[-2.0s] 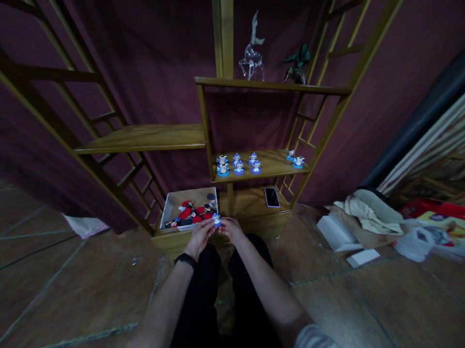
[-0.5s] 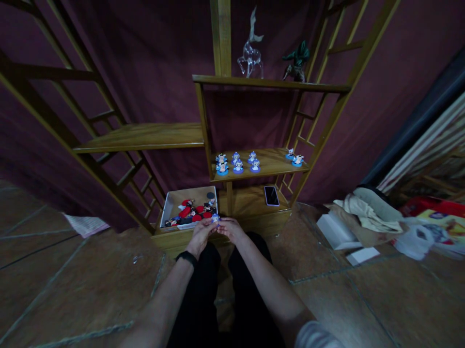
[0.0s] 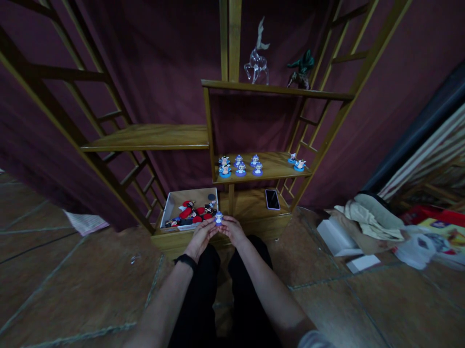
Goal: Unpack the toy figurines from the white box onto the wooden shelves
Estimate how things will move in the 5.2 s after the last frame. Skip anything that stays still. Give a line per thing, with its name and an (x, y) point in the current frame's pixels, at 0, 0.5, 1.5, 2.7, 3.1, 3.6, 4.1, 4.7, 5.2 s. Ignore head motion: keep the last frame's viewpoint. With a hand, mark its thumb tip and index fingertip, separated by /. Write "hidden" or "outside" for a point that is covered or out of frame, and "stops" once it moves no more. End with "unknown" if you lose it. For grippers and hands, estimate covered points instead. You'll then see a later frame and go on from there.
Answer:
left hand: (217, 224)/(217, 219) (216, 224)/(214, 218) (213, 222)/(213, 218) (219, 226)/(218, 217) (219, 225)/(217, 217) (221, 228)/(220, 219) (219, 229)/(219, 217) (215, 230)/(219, 217) (213, 233)/(219, 219)

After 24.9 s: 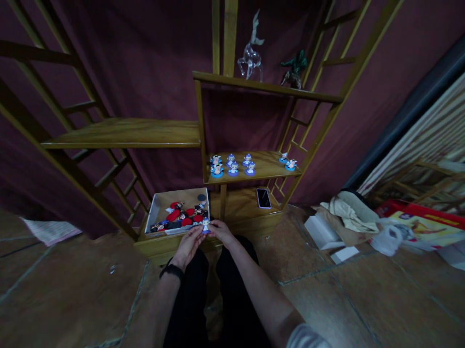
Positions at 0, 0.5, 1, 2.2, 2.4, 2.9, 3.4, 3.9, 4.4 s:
right hand: (203, 226)/(203, 227) (205, 229)/(205, 224) (208, 230)/(209, 226) (214, 226)/(213, 223) (215, 225)/(214, 220) (216, 224)/(216, 219) (214, 226)/(212, 222) (214, 228)/(213, 224) (218, 225)/(215, 220)

